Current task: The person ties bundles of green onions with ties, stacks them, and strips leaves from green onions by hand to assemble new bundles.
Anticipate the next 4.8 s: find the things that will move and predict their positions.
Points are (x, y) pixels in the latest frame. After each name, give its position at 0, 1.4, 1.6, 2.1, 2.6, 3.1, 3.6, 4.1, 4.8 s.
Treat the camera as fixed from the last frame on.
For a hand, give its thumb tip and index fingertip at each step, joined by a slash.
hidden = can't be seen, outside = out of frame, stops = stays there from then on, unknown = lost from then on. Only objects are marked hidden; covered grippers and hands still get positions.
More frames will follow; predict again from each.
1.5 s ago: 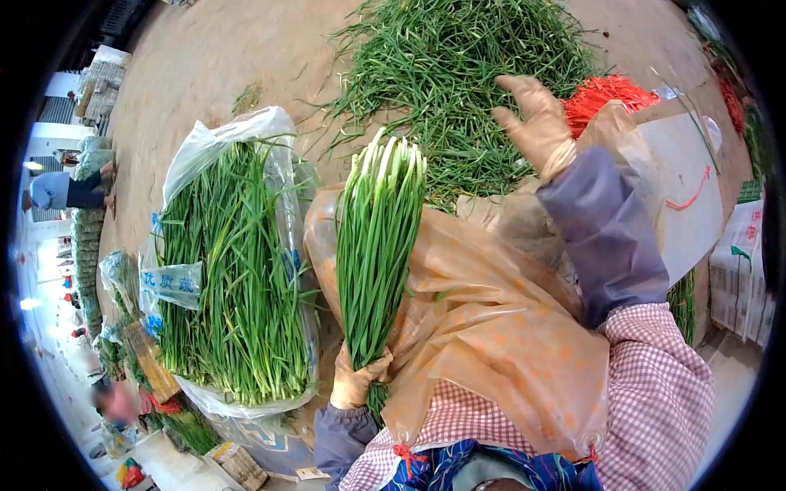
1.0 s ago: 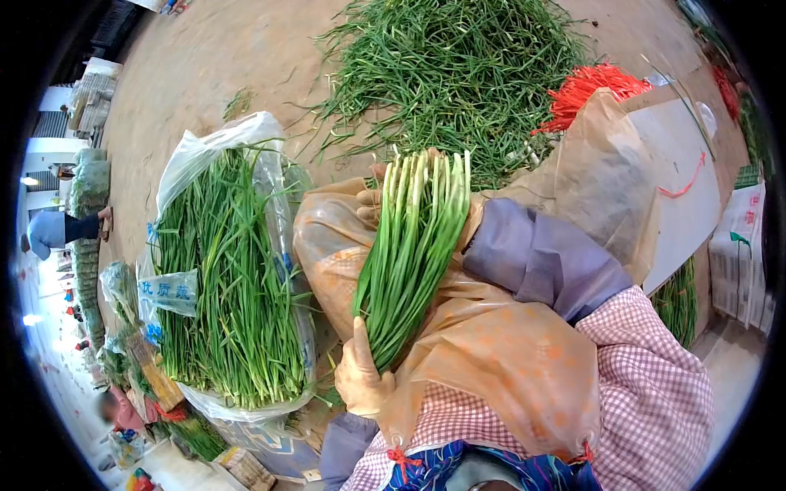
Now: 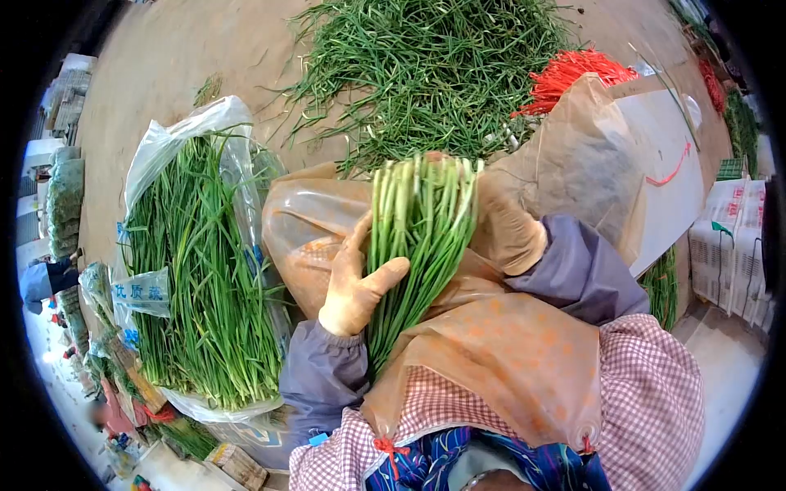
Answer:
bunch of green onions: (415, 252) (408, 255) (408, 255) (414, 253) (409, 249) (405, 253) (399, 250) (403, 260) (392, 255)
left hand: (405, 261)/(385, 207) (411, 264)/(386, 213) (411, 266)/(386, 215) (398, 275)/(388, 228) (386, 269)/(386, 221) (382, 275)/(381, 224) (374, 273)/(376, 213) (382, 281)/(373, 220) (379, 281)/(365, 218)
right hand: (482, 164)/(427, 156) (425, 218)/(411, 180) (420, 209)/(409, 191) (467, 41)/(465, 26) (396, 184)/(393, 148) (401, 113)/(394, 112) (481, 127)/(453, 126) (443, 197)/(429, 174) (427, 219)/(412, 207)

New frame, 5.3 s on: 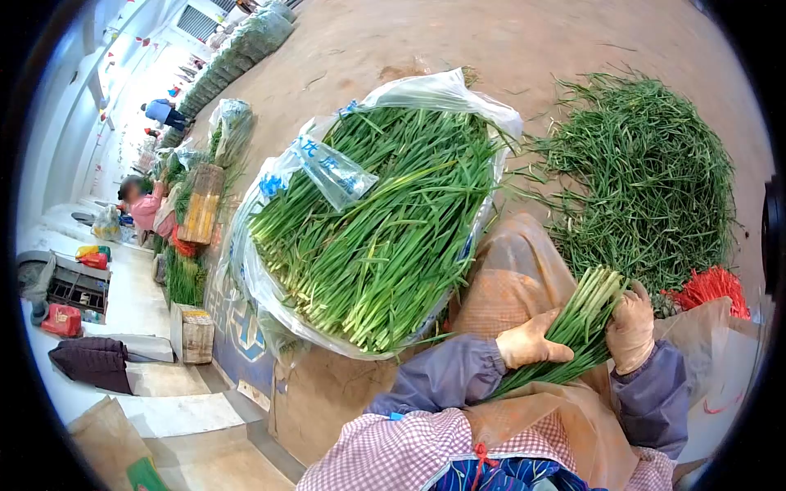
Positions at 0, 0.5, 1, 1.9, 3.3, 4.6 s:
bunch of green onions: (575, 329) (581, 337) (584, 335) (597, 333) (600, 335) (589, 344)
left hand: (572, 357)/(584, 316) (568, 354)/(583, 325) (569, 346)/(581, 321) (591, 350)/(600, 316) (596, 351)/(597, 312) (595, 361)/(602, 323)
right hand: (616, 315)/(609, 290) (658, 255)/(654, 250) (653, 285)/(646, 271) (642, 295)/(627, 274) (647, 321)/(625, 275) (624, 291)/(621, 289)

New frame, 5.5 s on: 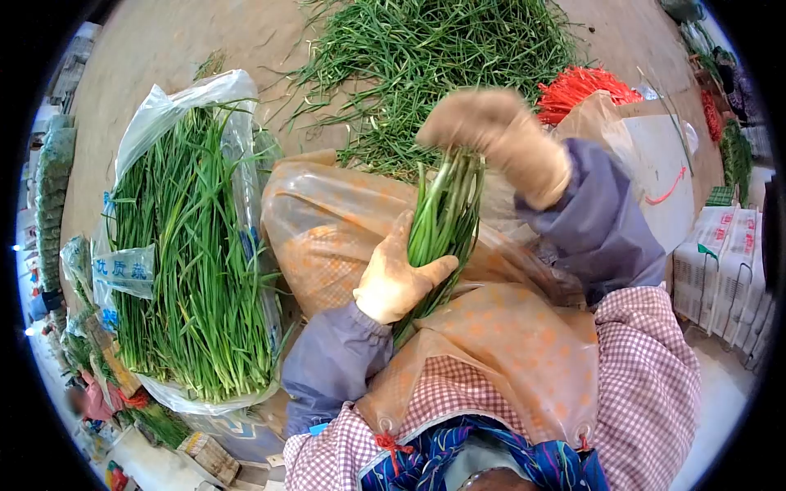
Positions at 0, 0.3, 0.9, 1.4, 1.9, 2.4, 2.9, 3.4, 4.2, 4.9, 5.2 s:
bunch of green onions: (440, 233) (417, 235) (413, 249) (411, 250) (433, 253) (417, 262) (405, 266) (403, 266) (400, 261) (410, 264) (411, 261)
left hand: (452, 259)/(432, 209) (428, 257)/(428, 216) (394, 207)/(394, 170) (410, 272)/(430, 234) (415, 268)/(447, 240) (392, 265)/(408, 226) (373, 254)/(397, 223) (372, 251)/(392, 223) (365, 252)/(393, 229) (375, 261)/(391, 236) (372, 263)/(386, 232)
right hand: (436, 132)/(425, 138) (537, 92)/(480, 86) (430, 110)/(418, 121) (435, 119)/(398, 120) (485, 71)/(444, 67) (427, 208)/(415, 186) (426, 226)/(414, 210) (410, 253)/(410, 220) (414, 304)/(403, 294) (462, 135)/(454, 156) (593, 27)/(579, 17)

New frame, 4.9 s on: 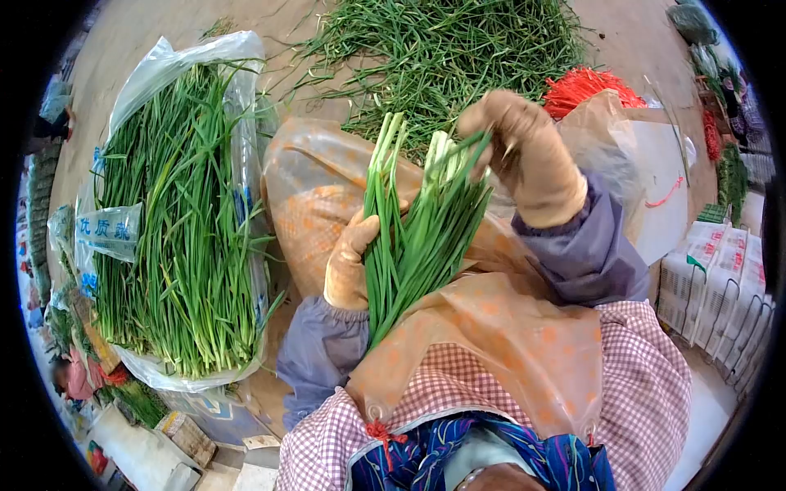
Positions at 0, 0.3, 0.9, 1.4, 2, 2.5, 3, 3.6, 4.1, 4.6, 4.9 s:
bunch of green onions: (415, 233) (416, 230) (407, 232) (416, 226) (412, 237) (414, 231) (406, 226) (443, 220) (433, 230) (418, 233) (415, 231)
left hand: (380, 226)/(397, 203) (376, 228)/(391, 198) (374, 214)/(393, 197) (369, 207)/(399, 187) (357, 218)/(404, 203) (370, 212)/(409, 196) (368, 207)/(420, 202) (412, 221)/(412, 192) (423, 232)/(434, 201) (399, 224)/(421, 197) (392, 208)/(422, 191)
right hand: (488, 98)/(478, 119) (612, 27)/(599, 17) (389, 170)/(383, 144) (448, 85)/(431, 89) (393, 197)/(384, 176) (420, 188)/(408, 173) (436, 233)/(439, 231) (501, 148)/(442, 125) (536, 91)/(485, 87) (505, 179)/(487, 176) (505, 213)/(496, 195)

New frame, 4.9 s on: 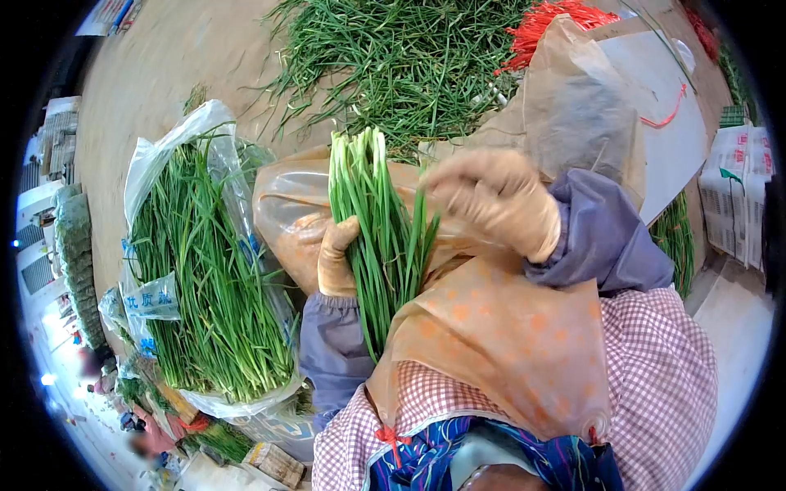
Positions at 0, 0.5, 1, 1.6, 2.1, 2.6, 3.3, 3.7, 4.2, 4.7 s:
bunch of green onions: (381, 236) (376, 240) (379, 236) (380, 223) (387, 224) (386, 221) (382, 227) (378, 226) (373, 228) (364, 248)
left hand: (348, 223)/(381, 196) (348, 217)/(374, 190) (351, 214)/(377, 186) (394, 230)/(381, 188) (373, 236)/(388, 199) (377, 236)/(384, 198) (363, 244)/(377, 201) (367, 245)/(374, 203) (360, 245)/(366, 199) (386, 249)/(359, 203)
right hand: (439, 198)/(429, 183) (418, 277)/(414, 272) (439, 111)/(429, 88) (383, 181)/(373, 165) outside (444, 137)/(419, 135) (447, 94)/(422, 96) (412, 126)/(380, 138) (442, 160)/(388, 183) (345, 178)/(324, 146)

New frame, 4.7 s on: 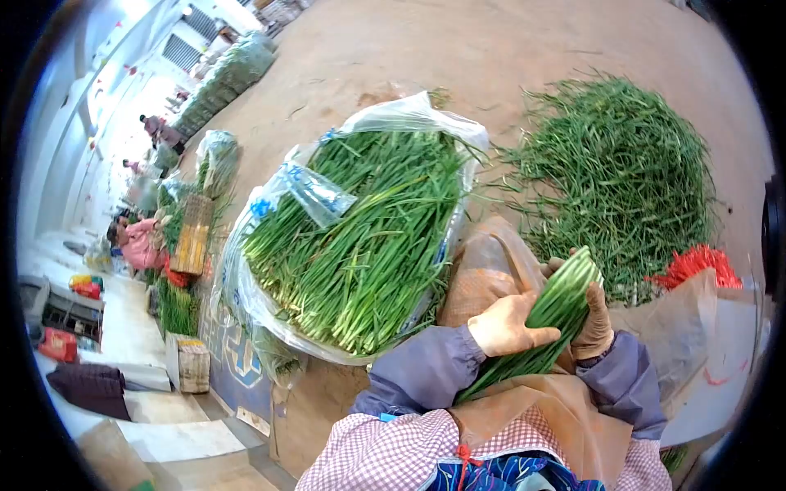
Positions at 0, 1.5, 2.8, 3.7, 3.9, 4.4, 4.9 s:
bunch of green onions: (544, 325) (635, 270) (692, 310) (708, 400) hidden hidden hidden
clear plastic bag with blue print: (359, 233) (359, 233) (359, 233) (359, 233) (359, 233) (375, 251) (380, 250)
left hand: (553, 336)/(553, 298) (649, 284)/(655, 230) (716, 300)/(723, 257) (555, 315)/(563, 282) (341, 307)/(347, 272) (249, 280)/(245, 274) (246, 264)/(247, 265)
right hand: (596, 285)/(572, 251) (632, 225)/(641, 183) (658, 355)/(670, 290) (742, 329)/(760, 300) (612, 229)/(603, 182) (280, 245)/(260, 211) (281, 246)/(260, 229)

